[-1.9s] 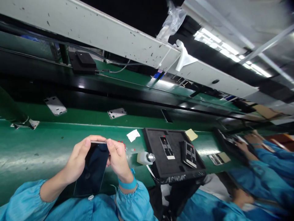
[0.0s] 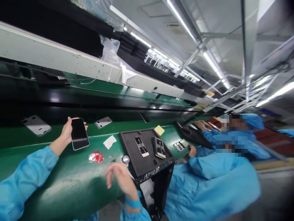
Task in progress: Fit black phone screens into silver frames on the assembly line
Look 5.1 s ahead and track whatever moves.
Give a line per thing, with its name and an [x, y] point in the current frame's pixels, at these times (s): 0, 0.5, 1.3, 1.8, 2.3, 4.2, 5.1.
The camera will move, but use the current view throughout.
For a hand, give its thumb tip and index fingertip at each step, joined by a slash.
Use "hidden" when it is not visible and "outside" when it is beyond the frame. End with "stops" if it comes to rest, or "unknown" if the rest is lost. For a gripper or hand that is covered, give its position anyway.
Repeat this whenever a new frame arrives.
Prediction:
black-screen phone with silver frame: [79, 134] [91, 118] [91, 123] stops
silver phone frame: [103, 122] [103, 122] [110, 121] [57, 135] [34, 204] [57, 188] [44, 208]
black phone screen: [142, 146] [140, 143] [141, 143] [120, 150] [69, 165] [74, 149] [107, 159]
left hand: [70, 117]/[80, 119] [83, 106]/[80, 107] [110, 124]/[106, 116] [39, 122]/[42, 113] outside/[44, 159] [37, 157]/[71, 146] [11, 161]/[58, 153]
right hand: [111, 163]/[103, 174] [138, 147]/[144, 144] [140, 147]/[145, 147] unknown

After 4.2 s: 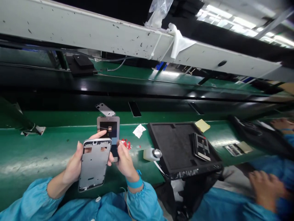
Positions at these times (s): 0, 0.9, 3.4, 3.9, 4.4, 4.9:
silver phone frame: [95, 165] [83, 179] [65, 174] [63, 178] [70, 174] [92, 149]
black phone screen: [108, 135] [143, 151] hidden hidden [118, 164] [104, 147]
left hand: [81, 138]/[105, 131] [65, 140]/[98, 138] [35, 185]/[58, 145] outside/[57, 146] outside/[65, 132] [86, 143]/[87, 116]
right hand: [119, 145]/[108, 143] [137, 173]/[124, 150] unknown

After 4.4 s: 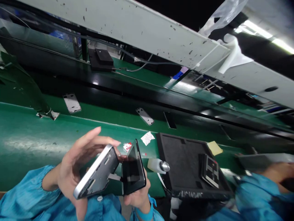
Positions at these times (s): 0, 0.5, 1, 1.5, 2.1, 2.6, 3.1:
silver phone frame: [98, 173] [109, 148] [107, 142] [104, 165] [98, 138] [98, 131] [92, 148]
black phone screen: [133, 169] [119, 147] [112, 139] [105, 164] [98, 138] [98, 131] [94, 147]
left hand: outside/[98, 126] [110, 140]/[111, 112] [117, 132]/[113, 111] [107, 136]/[127, 130] [99, 109]/[101, 101] [92, 103]/[91, 95] [89, 154]/[88, 107]
right hand: [117, 200]/[124, 158] [115, 181]/[122, 145] [102, 162]/[113, 137] [129, 142]/[107, 143] [118, 149]/[107, 159] [107, 157]/[106, 172] [130, 134]/[128, 135]

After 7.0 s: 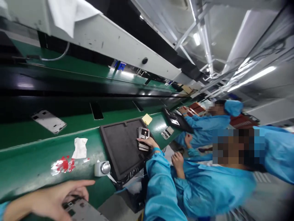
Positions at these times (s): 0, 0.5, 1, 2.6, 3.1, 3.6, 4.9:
silver phone frame: hidden [112, 201] hidden outside outside hidden outside
black phone screen: hidden hidden hidden outside outside [28, 204] outside
stack of phone screens: hidden hidden [115, 144] [105, 150] stops

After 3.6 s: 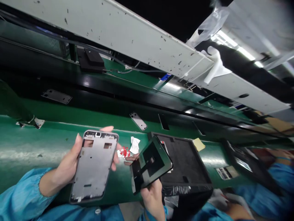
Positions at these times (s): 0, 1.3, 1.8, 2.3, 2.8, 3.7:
silver phone frame: [94, 167] [105, 146] [102, 145] [111, 150] [107, 155] [110, 165]
black phone screen: [151, 165] [110, 140] [105, 142] [114, 147] [107, 155] [110, 165]
left hand: [81, 130]/[112, 125] [111, 135]/[112, 118] [107, 135]/[107, 116] [118, 146]/[121, 122] [97, 122]/[117, 125] [115, 131]/[119, 134]
right hand: [143, 185]/[141, 158] [105, 163]/[117, 135] [101, 161]/[108, 135] [107, 172]/[116, 141] [122, 161]/[131, 136] [122, 140]/[114, 144]

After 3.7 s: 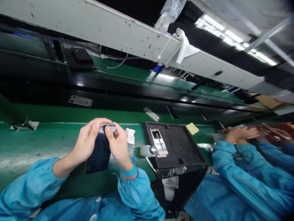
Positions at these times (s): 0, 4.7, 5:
silver phone frame: [151, 114] hidden [121, 163]
black phone screen: hidden [177, 138] [135, 137]
right hand: [108, 126]/[104, 133] [176, 132]/[171, 143] [143, 139]/[134, 139]

